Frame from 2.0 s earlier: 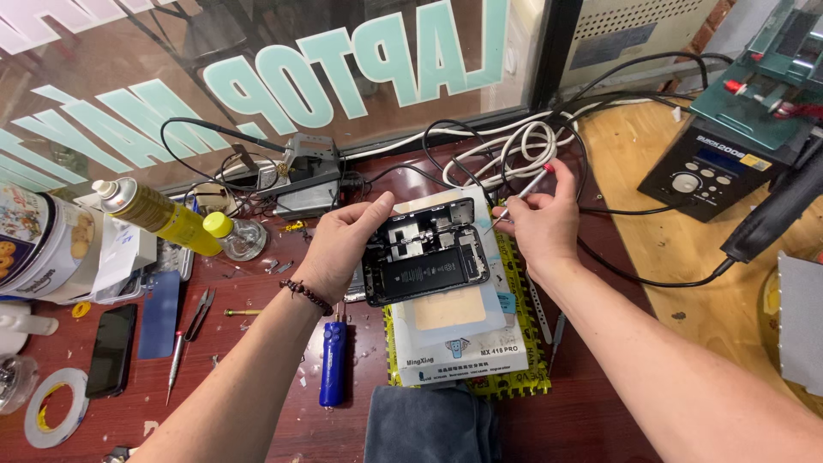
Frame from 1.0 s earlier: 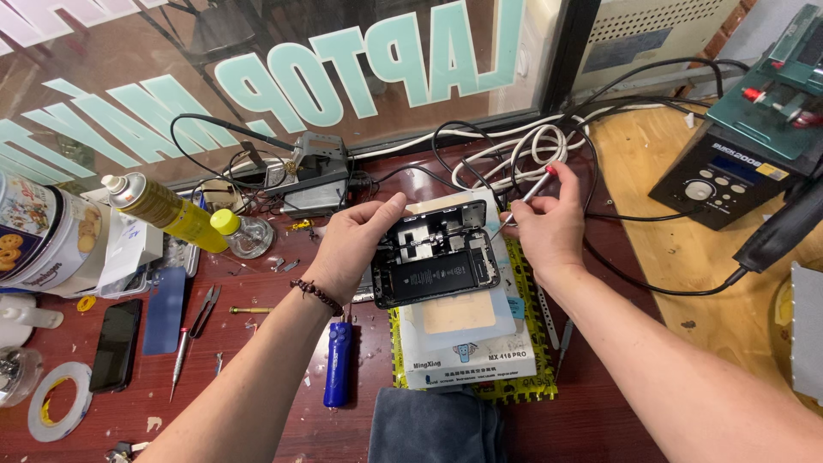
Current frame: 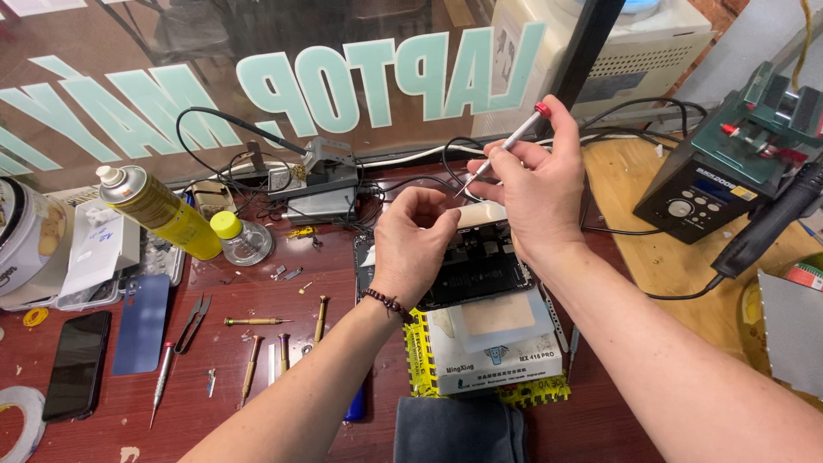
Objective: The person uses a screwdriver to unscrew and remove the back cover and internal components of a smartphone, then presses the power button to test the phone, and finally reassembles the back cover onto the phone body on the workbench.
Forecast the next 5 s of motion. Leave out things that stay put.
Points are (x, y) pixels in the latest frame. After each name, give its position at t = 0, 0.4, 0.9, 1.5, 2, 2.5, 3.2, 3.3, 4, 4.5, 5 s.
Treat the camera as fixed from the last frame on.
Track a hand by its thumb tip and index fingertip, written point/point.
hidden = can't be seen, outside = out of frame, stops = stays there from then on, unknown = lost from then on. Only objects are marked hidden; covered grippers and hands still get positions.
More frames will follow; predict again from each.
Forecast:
silver screwdriver with red cap: (505, 145) (498, 145) (495, 149) (514, 140) (531, 133) (535, 206) (520, 214) (519, 214) (518, 215) (516, 215) (488, 222)
left hand: (454, 212)/(444, 206) (455, 204)/(450, 212) (455, 208)/(451, 216) (455, 209)/(451, 217) (448, 195)/(445, 205) (462, 211)/(444, 206) (461, 246)/(447, 179) stops
right hand: (494, 148)/(541, 101) (488, 151)/(528, 97) (483, 154)/(524, 99) unknown

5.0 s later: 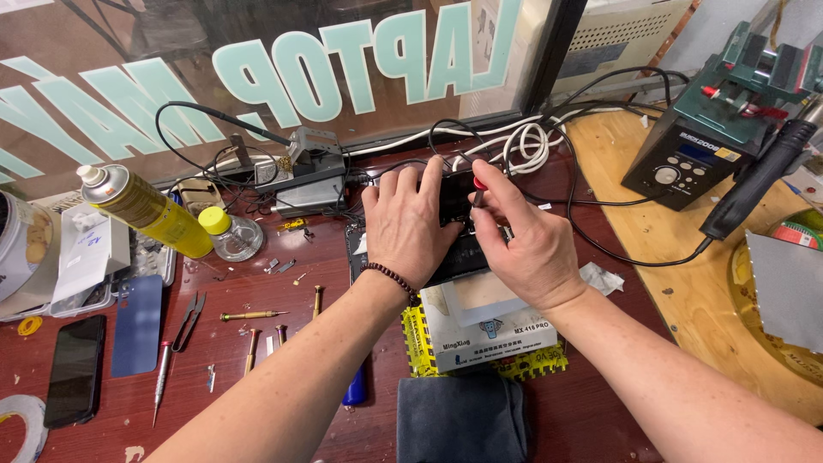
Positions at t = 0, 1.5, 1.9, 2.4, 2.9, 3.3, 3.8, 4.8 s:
black smartphone: (460, 247) (467, 242) (461, 243) (441, 249) (440, 253) (439, 256) (442, 251) (469, 244)
silver screwdriver with red cap: (477, 199) (481, 191) (540, 175) (531, 187) (497, 188) (500, 192) (551, 145) (485, 127)
left hand: (455, 229)/(436, 156) (456, 230)/(436, 155) (448, 197)/(428, 180) (415, 198)/(405, 198) (405, 220)/(411, 209) (420, 223)/(412, 214) (406, 189)/(409, 201) (446, 178)/(439, 184)
right hand: (475, 213)/(480, 162) (478, 200)/(484, 160) (539, 172)/(542, 159) (524, 185)/(559, 155) (488, 188)/(516, 157) (491, 192)/(519, 162) (550, 138)/(586, 110) (477, 121)/(516, 77)

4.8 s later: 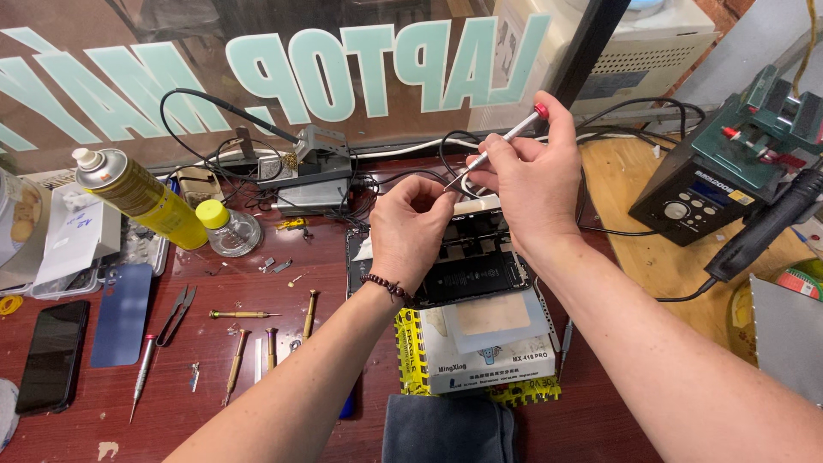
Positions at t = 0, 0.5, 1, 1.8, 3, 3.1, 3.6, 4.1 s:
black smartphone: (471, 261) (472, 262) (472, 263) (471, 262) (460, 261) (459, 260) (451, 257) (434, 255)
silver screwdriver with red cap: (499, 144) (501, 143) (501, 144) (503, 143) (532, 199) (532, 201) (520, 209) (511, 212)
left hand: (453, 192)/(445, 197) (453, 191)/(445, 198) (454, 191)/(445, 197) (453, 191)/(445, 199) (433, 231)/(439, 218) (434, 229)/(439, 218) (418, 223)/(424, 213) (404, 219)/(406, 210)
right hand: (492, 139)/(535, 97) (496, 138)/(536, 98) (496, 138)/(536, 98) (496, 141)/(535, 99) (518, 203)/(563, 154) (519, 206)/(562, 158) (507, 212)/(551, 166) (496, 216)/(541, 175)

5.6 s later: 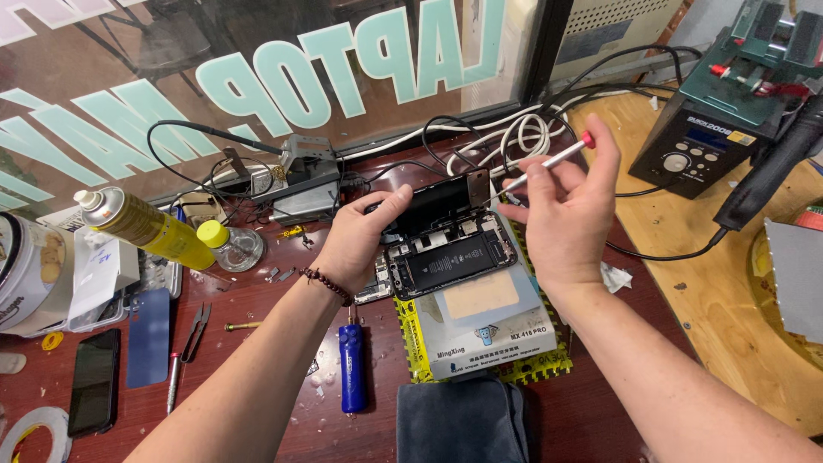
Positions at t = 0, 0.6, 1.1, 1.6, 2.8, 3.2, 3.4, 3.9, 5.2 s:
black smartphone: (449, 248) (451, 247) (467, 250) (458, 254) (458, 254) (458, 254) (461, 251) (465, 249) (454, 249)
silver screwdriver with red cap: (547, 165) (564, 148) (575, 157) (522, 135) (521, 129) (554, 146) (556, 148) (542, 197) (532, 204)
left hand: (404, 195)/(415, 204) (425, 211)/(431, 221) (459, 294)/(455, 246) (440, 238)/(431, 230) (394, 239)/(394, 231) (410, 220)/(405, 227) (450, 271)/(421, 219) (451, 298)/(440, 233) (439, 300)/(423, 232)
right hand: (534, 168)/(589, 120) (556, 148)/(604, 104) (571, 148)/(608, 104) (515, 131)/(542, 91) (515, 122)/(516, 122) (545, 133)/(541, 124) (539, 160)/(536, 152) (523, 206)/(517, 200) (531, 194)/(525, 203)

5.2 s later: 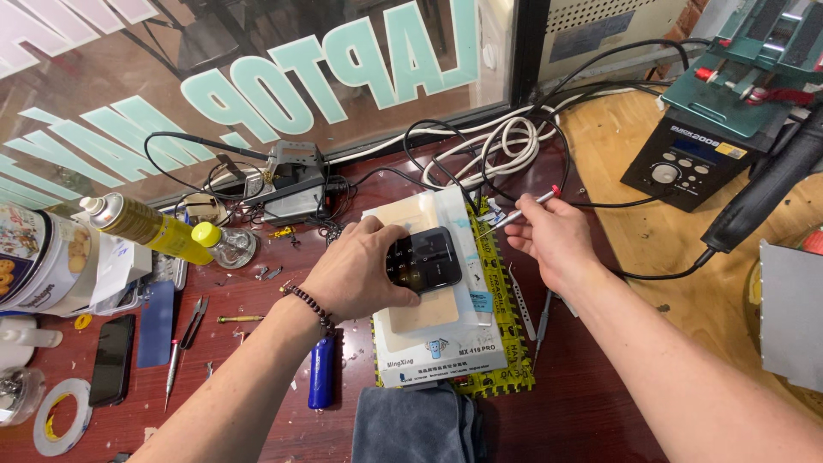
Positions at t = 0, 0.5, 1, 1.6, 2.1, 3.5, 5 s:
black smartphone: (411, 261) (410, 263) (411, 262) (399, 266) (397, 264) (424, 262) (422, 232)
silver screwdriver with red cap: (523, 210) (529, 211) (544, 232) (539, 270) (526, 293) stops
small blue packet: (482, 302) (482, 302) (482, 302) (482, 302) (504, 239) hidden hidden
left hand: (412, 305)/(403, 237) (408, 311)/(401, 237) (408, 310)/(403, 233) (376, 261)/(349, 236) (364, 260)/(361, 256) (393, 247)/(410, 250) (364, 208)/(425, 195)
right hand: (524, 199)/(519, 207) (529, 200)/(523, 210) (543, 213)/(535, 218) (520, 263)/(537, 263) (513, 230)/(517, 239) (449, 291)/(428, 234) (438, 268)/(432, 199)

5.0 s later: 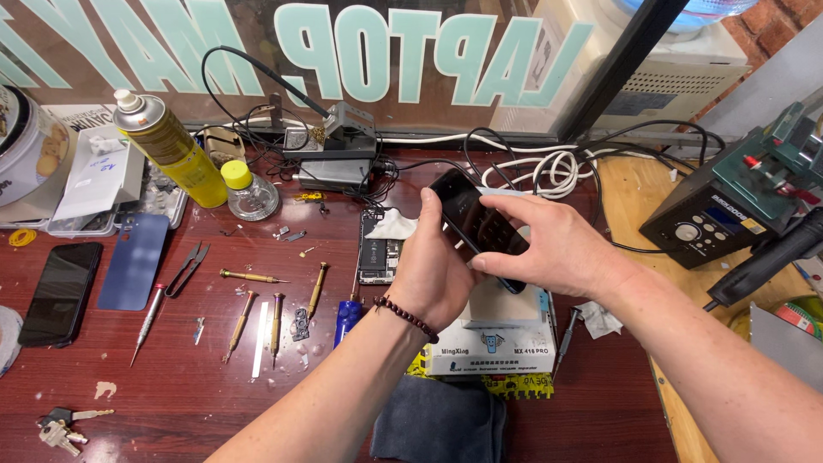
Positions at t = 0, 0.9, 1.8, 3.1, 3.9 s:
black smartphone: (481, 229) (516, 240) (495, 234) (479, 255) (496, 258)
dark gray screwdriver: (566, 338) (566, 338) (566, 338) (552, 344) (470, 150)
left hand: (422, 192)/(481, 195) (481, 196)/(525, 207) (455, 283)/(443, 261) (412, 238)/(412, 238) (441, 203)/(438, 178)
right hand: (482, 267)/(484, 201) (520, 276)/(516, 213) (509, 276)/(506, 208) (555, 320)/(562, 331) (466, 154)/(469, 144)

